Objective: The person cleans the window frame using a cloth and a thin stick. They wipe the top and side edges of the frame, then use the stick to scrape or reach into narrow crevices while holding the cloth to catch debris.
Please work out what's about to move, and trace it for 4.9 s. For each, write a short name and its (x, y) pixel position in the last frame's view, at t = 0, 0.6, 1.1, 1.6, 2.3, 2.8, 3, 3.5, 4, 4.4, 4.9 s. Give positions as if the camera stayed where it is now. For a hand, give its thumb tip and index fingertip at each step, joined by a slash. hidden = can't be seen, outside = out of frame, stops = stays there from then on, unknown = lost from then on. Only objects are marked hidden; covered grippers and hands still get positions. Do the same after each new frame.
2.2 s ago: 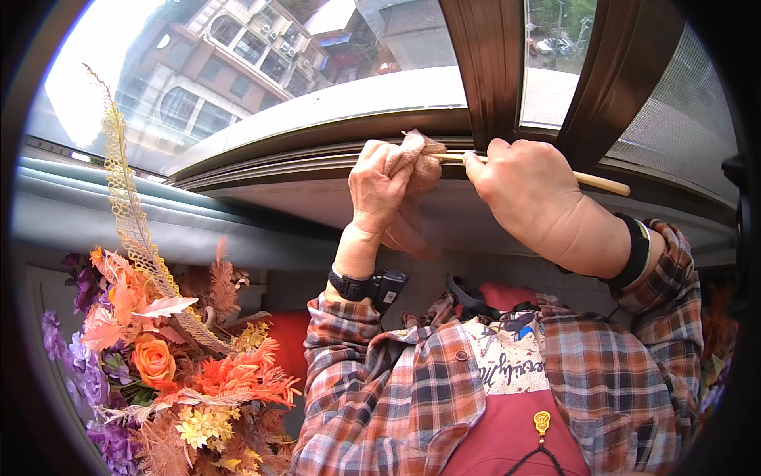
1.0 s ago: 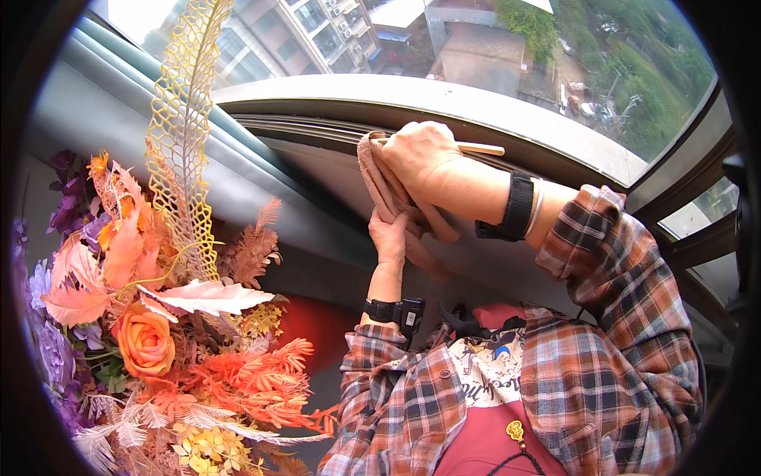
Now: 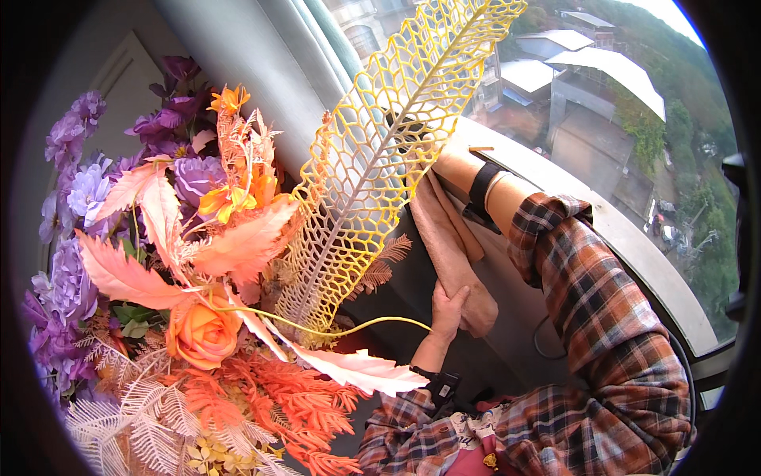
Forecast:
pinkish-beige cloth: (442, 238) (487, 256) (489, 284) (508, 309) (491, 303) (465, 281) (461, 268) (409, 252) (414, 258) (440, 271) (512, 318)
thin wooden stick: (473, 149) (511, 160) (527, 221) (554, 281) (557, 293) (518, 239) (511, 219) (435, 191) (444, 197) (452, 202) (566, 277)
left hand: (467, 288)/(458, 270) (499, 316)/(503, 300) (506, 334)/(510, 330) (520, 360)/(518, 361) (490, 331)/(489, 310) (486, 326)/(478, 317) (482, 315)/(473, 310) (433, 290)/(423, 285) (437, 292)/(424, 279) (468, 316)/(464, 299) (546, 361)/(552, 347)
right hand: (423, 155)/(426, 152) (483, 189)/(479, 176) (479, 222)/(486, 225) (533, 279)/(531, 275) (539, 288)/(538, 278) (486, 238)/(488, 240) (462, 216)/(465, 218) (393, 187)/(393, 187) (375, 182)/(380, 188) (404, 199)/(410, 199) (508, 263)/(510, 263)

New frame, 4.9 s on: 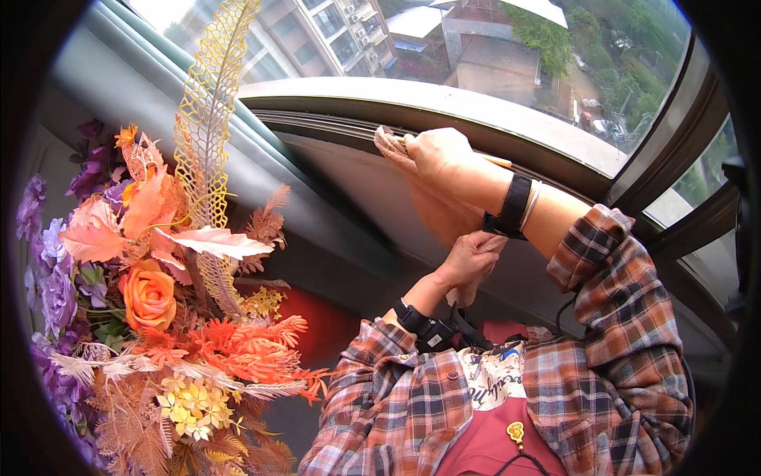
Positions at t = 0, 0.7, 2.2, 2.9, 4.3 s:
pinkish-beige cloth: (442, 212) (422, 171) (553, 263) (478, 246) (459, 281)
thin wooden stick: (485, 157) (498, 169) (606, 283) (598, 264) (586, 213)
left hand: (493, 254)/(499, 237) (413, 164)/(401, 160) (555, 233)/(551, 223) (474, 217)/(482, 221) (459, 264)/(455, 265)
right hand: (407, 155)/(415, 154) (451, 171)/(453, 167) (589, 271)/(584, 238) (598, 274)/(597, 252) (570, 210)/(560, 196)

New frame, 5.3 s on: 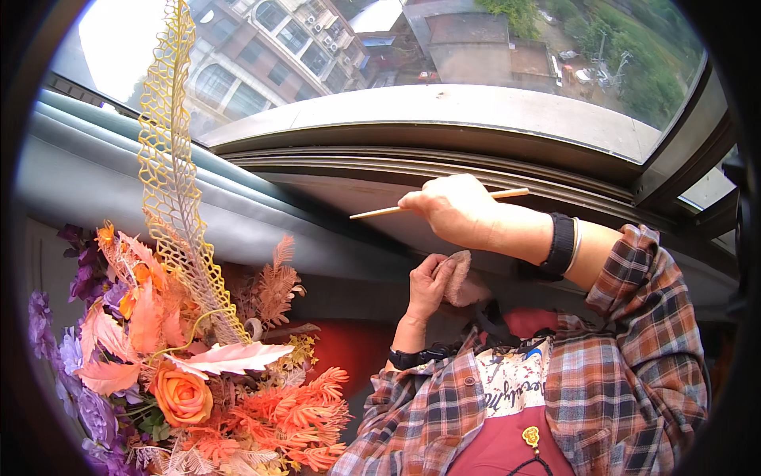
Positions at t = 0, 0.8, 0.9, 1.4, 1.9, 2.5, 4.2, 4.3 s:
pinkish-beige cloth: (460, 278) (324, 213) (333, 214) (364, 221) (374, 226) (472, 244) (541, 269) (539, 268)
thin wooden stick: (440, 202) (562, 263) (560, 266) (556, 278) (558, 278) (579, 275) (585, 260) (586, 261)
left hand: (450, 260)/(450, 262) (297, 159)/(292, 162) (306, 161)/(302, 163) (323, 153)/(317, 157) (366, 164)/(362, 166) (476, 184)/(473, 184) (546, 235)/(547, 227) (544, 236)/(546, 228)
right hand: (419, 211)/(406, 205) (571, 272)/(568, 259) (569, 275)/(566, 262) (561, 285)/(560, 272) (561, 283)/(560, 272) (581, 282)/(582, 270) (587, 271)/(590, 255) (587, 271)/(590, 255)

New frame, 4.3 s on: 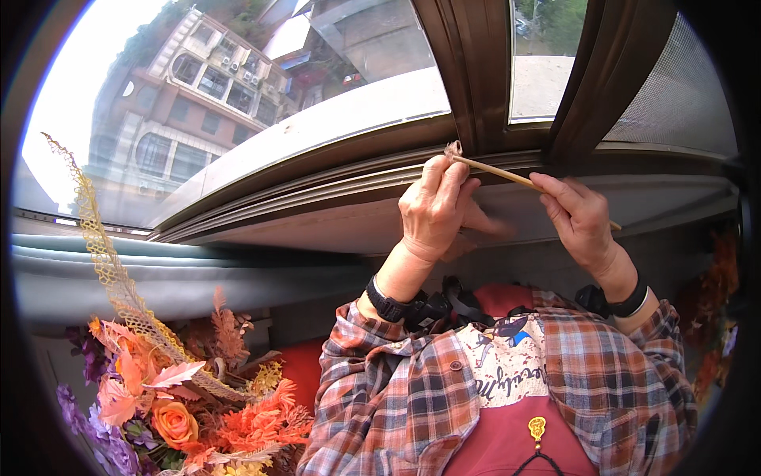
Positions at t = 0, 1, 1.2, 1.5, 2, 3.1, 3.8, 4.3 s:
pinkish-beige cloth: (476, 219) (325, 261) (334, 245) (290, 259) (277, 260) (355, 263) (371, 210) (412, 262)
thin wooden stick: (535, 186) hidden hidden hidden hidden (648, 189) (594, 133) (633, 327)
left hand: (468, 177)/(460, 168) (302, 182)/(296, 186) (264, 196)/(259, 201) (216, 217)/(215, 224) (224, 209)/(224, 211) (332, 184)/(334, 181) (418, 156)/(424, 150) (375, 221)/(376, 218)
right hand: (545, 198)/(536, 176) (646, 177)/(656, 156) (661, 176)/(668, 159) (685, 203)/(693, 195) unknown

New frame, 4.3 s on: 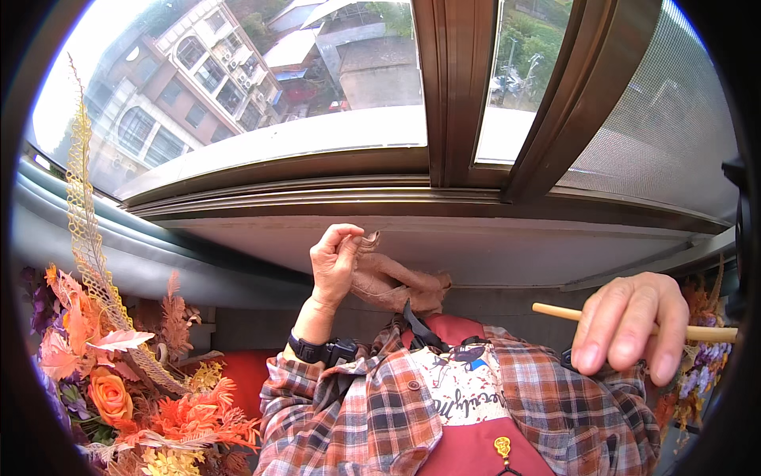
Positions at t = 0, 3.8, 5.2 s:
pinkish-beige cloth: (390, 281) (274, 262) (390, 228)
thin wooden stick: (630, 325) hidden (469, 205)
left hand: (360, 234)/(361, 231) (220, 198)/(219, 202) (348, 178)/(356, 181)

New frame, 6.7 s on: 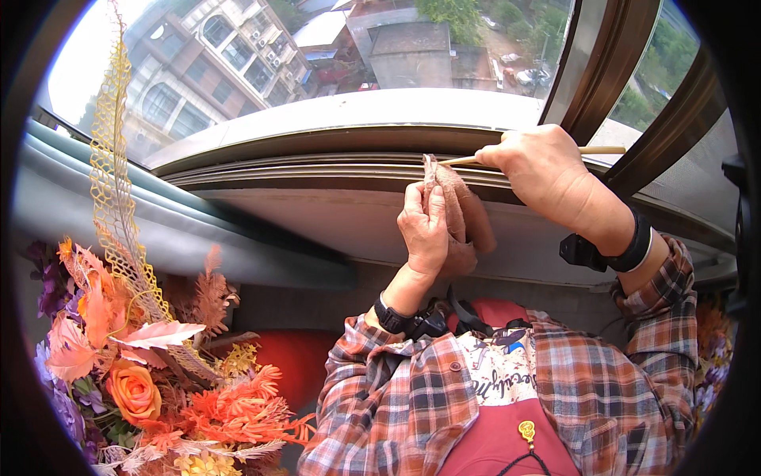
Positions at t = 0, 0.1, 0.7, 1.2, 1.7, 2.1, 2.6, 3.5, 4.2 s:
pinkish-beige cloth: (461, 217) (453, 219) (401, 215) (323, 212) (260, 235) (345, 266) (348, 248) (439, 239) (395, 236)
thin wooden stick: (529, 154) (517, 150) (453, 147) (336, 140) (239, 194) (293, 192) (420, 183) (526, 202) (521, 216)
left hand: (435, 186)/(432, 186) (423, 187)/(421, 187) (367, 195)/(374, 191) (314, 202)/(307, 194) (275, 233)/(259, 228) (316, 241)/(311, 233) (309, 255)/(307, 223) (421, 247)/(418, 229) (376, 238)/(373, 215)
right hand: (504, 162)/(487, 158) (490, 158)/(476, 157) (415, 165)/(405, 159) (297, 170)/(302, 167) (230, 200)/(221, 200) (279, 197)/(263, 194) (413, 186)/(396, 176) (534, 211)/(529, 193) (530, 222)/(527, 205)

